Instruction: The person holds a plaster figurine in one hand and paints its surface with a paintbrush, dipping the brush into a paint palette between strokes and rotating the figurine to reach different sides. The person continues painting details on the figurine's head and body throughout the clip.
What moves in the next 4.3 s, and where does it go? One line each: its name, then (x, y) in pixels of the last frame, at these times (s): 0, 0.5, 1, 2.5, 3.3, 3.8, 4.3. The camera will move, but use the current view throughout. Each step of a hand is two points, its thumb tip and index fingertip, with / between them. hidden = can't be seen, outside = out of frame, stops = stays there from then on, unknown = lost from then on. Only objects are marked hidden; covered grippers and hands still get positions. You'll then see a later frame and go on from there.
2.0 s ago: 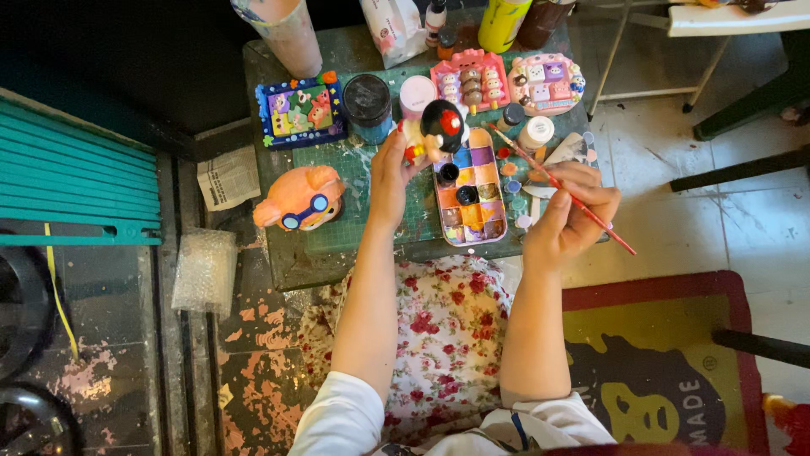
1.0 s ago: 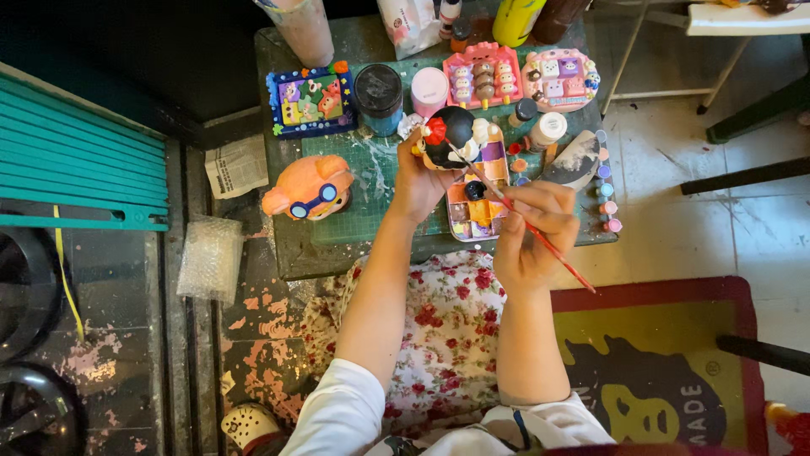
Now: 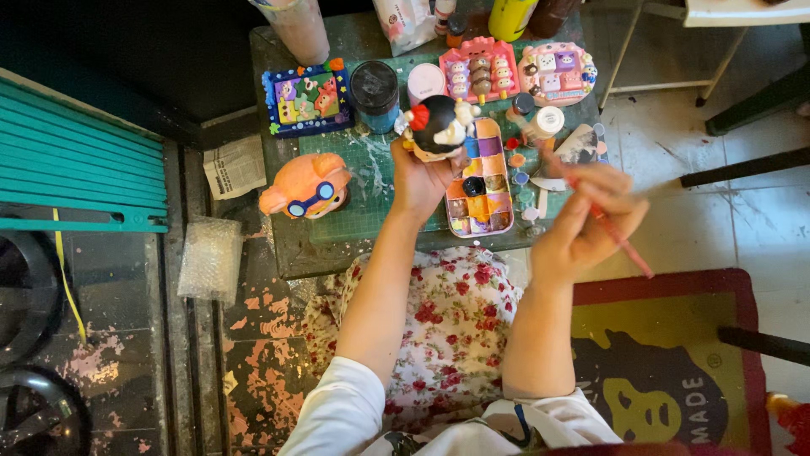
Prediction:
black-haired plaster figurine: (435, 128) (416, 121) (419, 123) (435, 129) (432, 165) stops
red paintbrush: (587, 203) (617, 172) (560, 159) (558, 197) (568, 218) stops
left hand: (410, 129)/(450, 125) (385, 134)/(435, 129) (388, 137)/(432, 135) (393, 135)/(420, 114) (393, 158)/(426, 135) stops
right hand: (581, 184)/(587, 190) (608, 164)/(608, 169) (550, 159)/(550, 159) (553, 189)/(562, 190) (548, 209)/(564, 207) (553, 212)/(567, 207) (547, 205)/(560, 208)

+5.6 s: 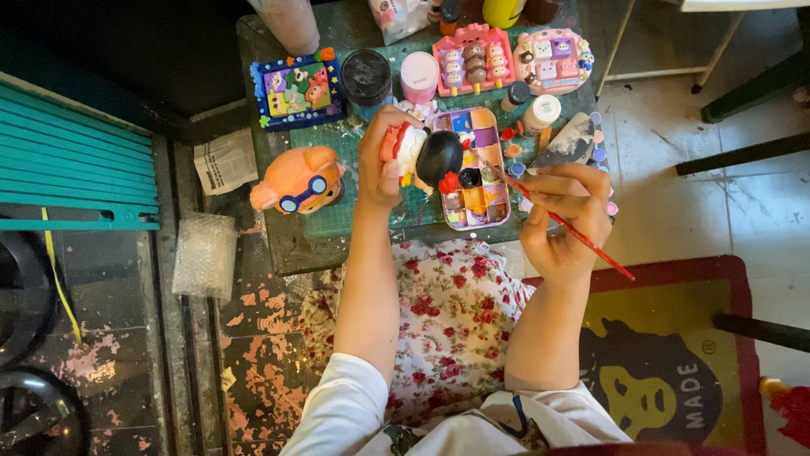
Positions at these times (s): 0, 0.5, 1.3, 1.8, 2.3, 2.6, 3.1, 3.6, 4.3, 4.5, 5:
black-haired plaster figurine: (427, 155) (424, 153) (406, 109) (414, 107) (417, 107) (418, 109) (429, 122) stops
red paintbrush: (554, 217) (553, 210) (590, 154) (551, 146) (569, 150) (573, 172) (541, 180) (533, 180) stops
left hand: (394, 161)/(412, 125) (386, 159)/(410, 124) (362, 111)/(388, 86) (375, 110)/(406, 98) (378, 112)/(409, 103) (379, 108)/(415, 103) (385, 113)/(403, 92) (384, 118)/(398, 95) (389, 120)/(408, 104) stops
right hand: (535, 194)/(548, 199) (535, 192)/(546, 195) (585, 147)/(584, 147) (543, 144)/(543, 144) (560, 142)/(560, 142) (572, 171)/(583, 171) (531, 171)/(545, 176) (522, 169)/(533, 172) (527, 168)/(537, 173) (524, 169)/(536, 172) (520, 171)/(533, 174)

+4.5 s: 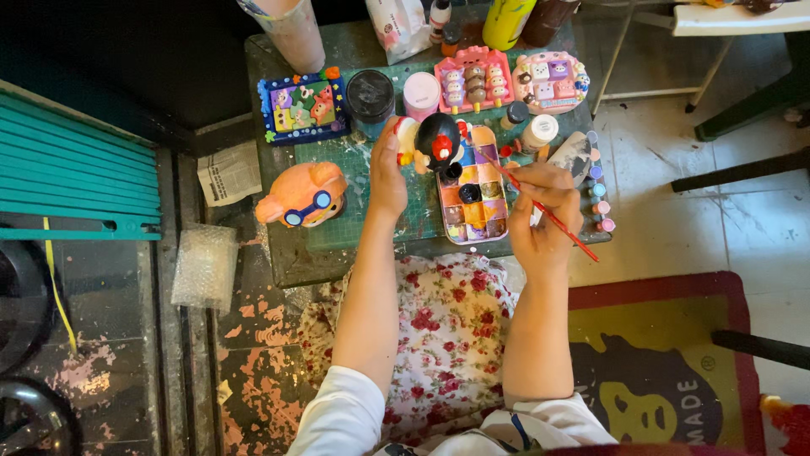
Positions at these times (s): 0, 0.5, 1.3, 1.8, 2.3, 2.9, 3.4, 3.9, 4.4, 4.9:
black-haired plaster figurine: (432, 141) (432, 142) (434, 143) (432, 141) (431, 139) (423, 139) (424, 144) (413, 141) (421, 143) (415, 134)
red paintbrush: (533, 199) (532, 199) (529, 201) (534, 202) (535, 202) (553, 204) (541, 208) (532, 215) (523, 207) (588, 175)
left hand: (391, 136)/(409, 122) (393, 136)/(410, 126) (393, 139)/(413, 130) (390, 137)/(412, 124) (389, 131)/(412, 115) (378, 129)/(411, 110) (380, 133)/(412, 114) (382, 140)/(431, 128) (394, 142)/(438, 137) (390, 140)/(441, 136)
right hand: (523, 185)/(535, 188) (519, 188)/(531, 190) (513, 189)/(526, 191) (520, 189)/(531, 191) (523, 187)/(535, 190) (553, 200)/(565, 202) (530, 199)/(547, 201) (524, 206)/(542, 209) (512, 200)/(528, 201) (589, 165)/(592, 174)

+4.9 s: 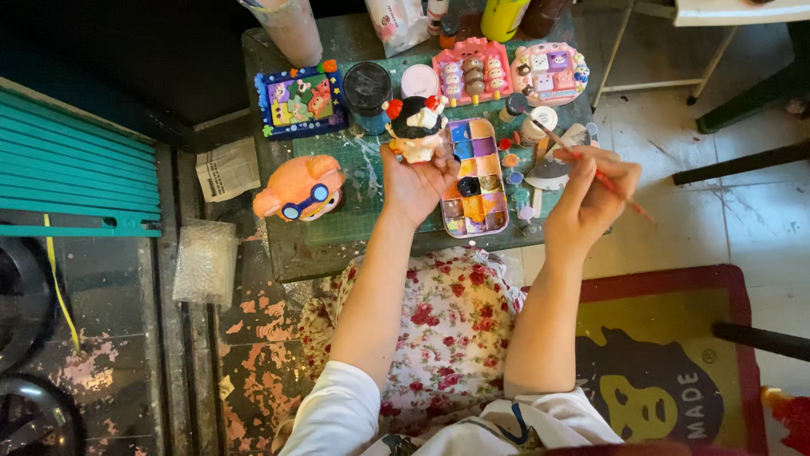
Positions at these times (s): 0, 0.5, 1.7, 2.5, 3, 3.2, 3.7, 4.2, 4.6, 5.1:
black-haired plaster figurine: (414, 128) (405, 127) (414, 126) (434, 133) (433, 132) (432, 133) (434, 133) (428, 134) stops
red paintbrush: (587, 167) (580, 162) (551, 156) (536, 186) (538, 190) (536, 190) (539, 191) (541, 200) (526, 202) (525, 200)
left hand: (388, 134)/(440, 130) (370, 142)/(421, 137) (382, 137)/(423, 137) (403, 136)/(441, 137) (396, 132)/(430, 130) (396, 133)/(428, 131) (400, 129)/(434, 130) (397, 133)/(442, 135) (396, 130)/(442, 131) (394, 132)/(432, 129)
right hand: (589, 157)/(591, 166) (569, 149)/(570, 160) (537, 149)/(541, 154) (526, 174)/(538, 180) (528, 178)/(544, 184) (528, 177)/(540, 185) (526, 180)/(541, 188) (531, 184)/(547, 191) (516, 186)/(531, 195) (517, 189)/(533, 195)

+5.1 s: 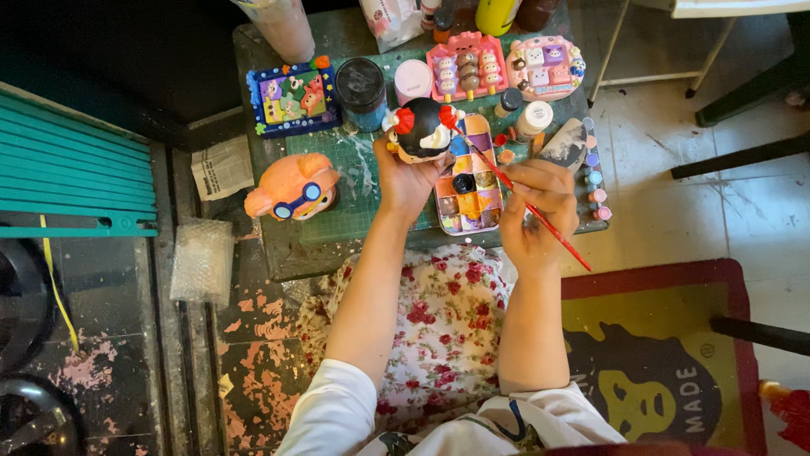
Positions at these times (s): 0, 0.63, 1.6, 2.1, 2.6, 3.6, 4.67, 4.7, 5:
red paintbrush: (520, 196) (515, 196) (516, 196) (513, 198) (546, 212) (513, 211) stops
right hand: (513, 185)/(529, 192) (504, 181)/(515, 188) (503, 182)/(516, 189) (504, 184)/(517, 194) (544, 206)/(562, 210) (499, 200)/(522, 205) stops

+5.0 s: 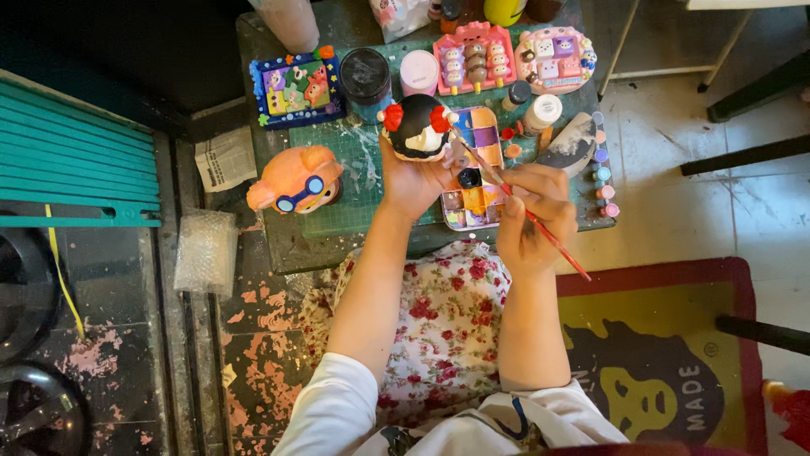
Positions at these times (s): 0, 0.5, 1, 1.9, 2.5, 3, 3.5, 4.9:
black-haired plaster figurine: (418, 128) (417, 145) (422, 154) (423, 153) (421, 152) (405, 134) (423, 133) (421, 132)
red paintbrush: (520, 204) (575, 214) (563, 216) (566, 218) (566, 217) (569, 215) (532, 201) (533, 198)
left hand: (380, 123)/(443, 121) (370, 126)/(405, 109) (376, 133)/(416, 118) (383, 137)/(425, 133) (375, 131)/(413, 121) (362, 129)/(425, 117) (395, 124)/(451, 129) (394, 123)/(447, 130)
right hand: (509, 194)/(529, 196) (571, 205)/(583, 205) (557, 201)/(571, 206) (556, 202)/(569, 205) (555, 200)/(570, 204) (565, 209)/(578, 205) (520, 189)/(538, 194) (528, 186)/(545, 195)

